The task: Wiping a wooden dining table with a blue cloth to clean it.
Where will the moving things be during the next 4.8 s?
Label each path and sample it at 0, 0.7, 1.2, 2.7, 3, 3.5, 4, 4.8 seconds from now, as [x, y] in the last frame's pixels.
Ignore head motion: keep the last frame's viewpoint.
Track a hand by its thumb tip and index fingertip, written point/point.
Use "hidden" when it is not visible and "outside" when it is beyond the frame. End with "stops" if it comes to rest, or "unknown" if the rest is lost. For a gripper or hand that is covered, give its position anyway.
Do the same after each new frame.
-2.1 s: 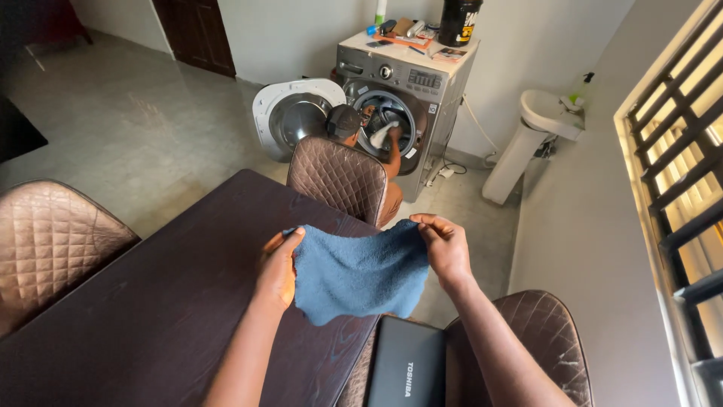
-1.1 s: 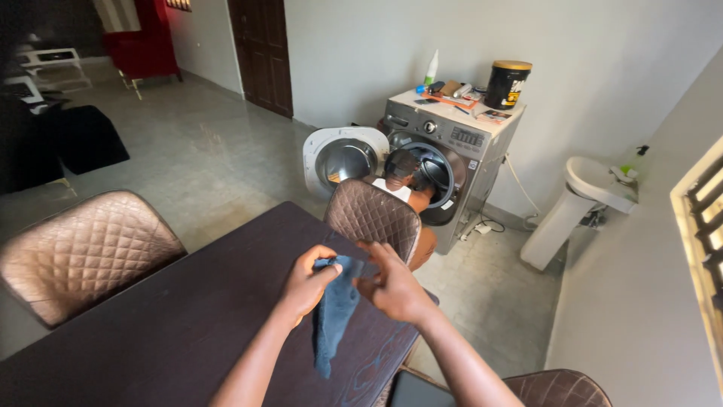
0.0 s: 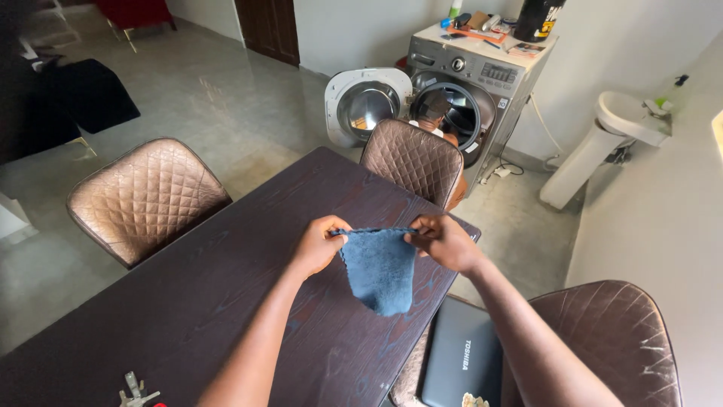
blue cloth: [380, 268] [405, 267] [405, 281] [435, 195] [431, 214] [431, 226] [437, 257] [422, 258]
left hand: [344, 239]/[348, 232] [380, 274]/[386, 265] [374, 271]/[379, 274] [393, 177]/[400, 161] [387, 193]/[397, 186] [390, 204]/[407, 190] [397, 245]/[414, 224] [391, 227]/[403, 237]
right hand: [407, 236]/[411, 239] [416, 260]/[405, 252] [428, 270]/[429, 240] [475, 166]/[470, 156] [471, 193]/[464, 186] [469, 212]/[459, 198] [466, 231]/[460, 220] [461, 237]/[428, 239]

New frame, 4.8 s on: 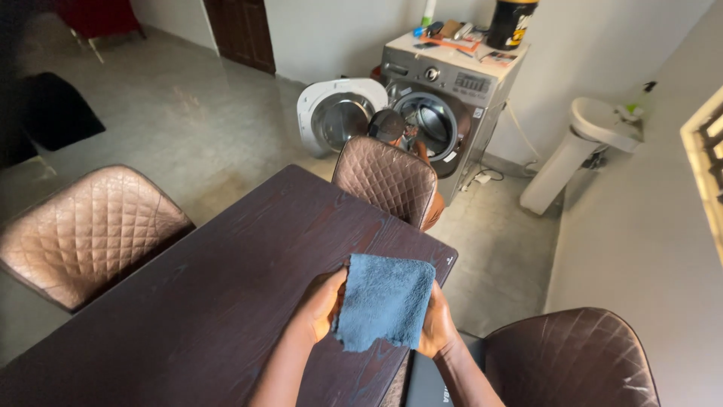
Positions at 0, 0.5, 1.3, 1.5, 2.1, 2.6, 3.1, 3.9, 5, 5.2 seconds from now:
blue cloth: [384, 301] [400, 262] [356, 335] [366, 322] [370, 328] [395, 284] [420, 255] [397, 239] [405, 239] [395, 244]
left hand: [349, 268]/[364, 278] [335, 314]/[337, 327] [333, 319]/[328, 326] [342, 320]/[337, 327] [357, 316]/[353, 314] [371, 307]/[368, 291] [356, 296]/[349, 277] [350, 285]/[323, 266] [362, 302]/[332, 275] [362, 302]/[332, 274]
right hand: [426, 275]/[391, 278] [407, 260]/[397, 268] [342, 352]/[332, 327] [367, 323]/[361, 302] [364, 344]/[365, 311] [404, 291]/[408, 270] [420, 265]/[421, 246] [395, 247]/[397, 231] [401, 247]/[409, 231] [391, 250]/[398, 234]

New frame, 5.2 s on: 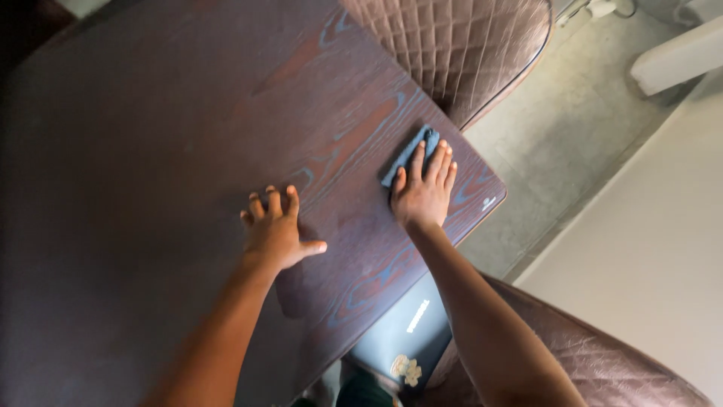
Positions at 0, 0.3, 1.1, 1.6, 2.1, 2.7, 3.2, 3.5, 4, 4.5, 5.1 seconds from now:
blue cloth: [412, 158] [397, 169] [304, 135] [460, 140] [432, 191] [493, 179] [457, 210] [440, 238] [463, 217] [440, 229] [498, 189]
left hand: [324, 247]/[290, 185] [326, 253]/[286, 188] [329, 251]/[290, 185] [332, 250]/[291, 187] [336, 252]/[297, 187] [335, 256]/[295, 188] [430, 215]/[416, 200] [440, 222]/[430, 212] [431, 209]/[446, 187] [385, 209]/[387, 186] [378, 221]/[374, 160]
right hand: [401, 169]/[425, 142] [386, 183]/[408, 153] [287, 163]/[309, 131] [438, 152]/[463, 129] [413, 208]/[440, 181] [465, 186]/[500, 169] [470, 210]/[491, 183] [449, 231]/[467, 213] [484, 218]/[495, 219] [448, 224]/[473, 199] [475, 197]/[511, 172]

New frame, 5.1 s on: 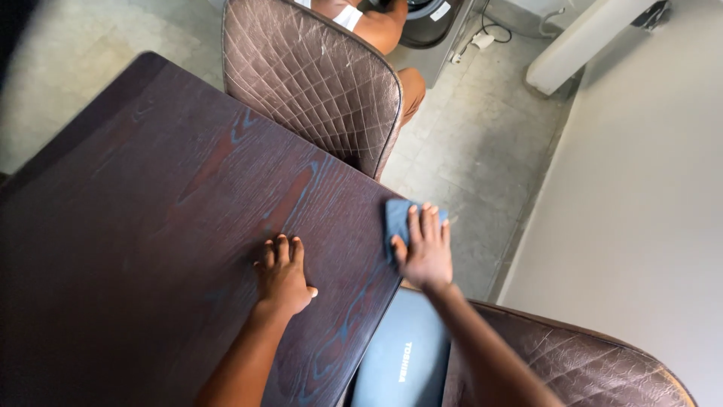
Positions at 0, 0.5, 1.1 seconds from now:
blue cloth: [409, 226] [360, 257] [390, 233]
right hand: [392, 240]/[415, 208] [342, 273]/[364, 236] [369, 247]/[388, 212]

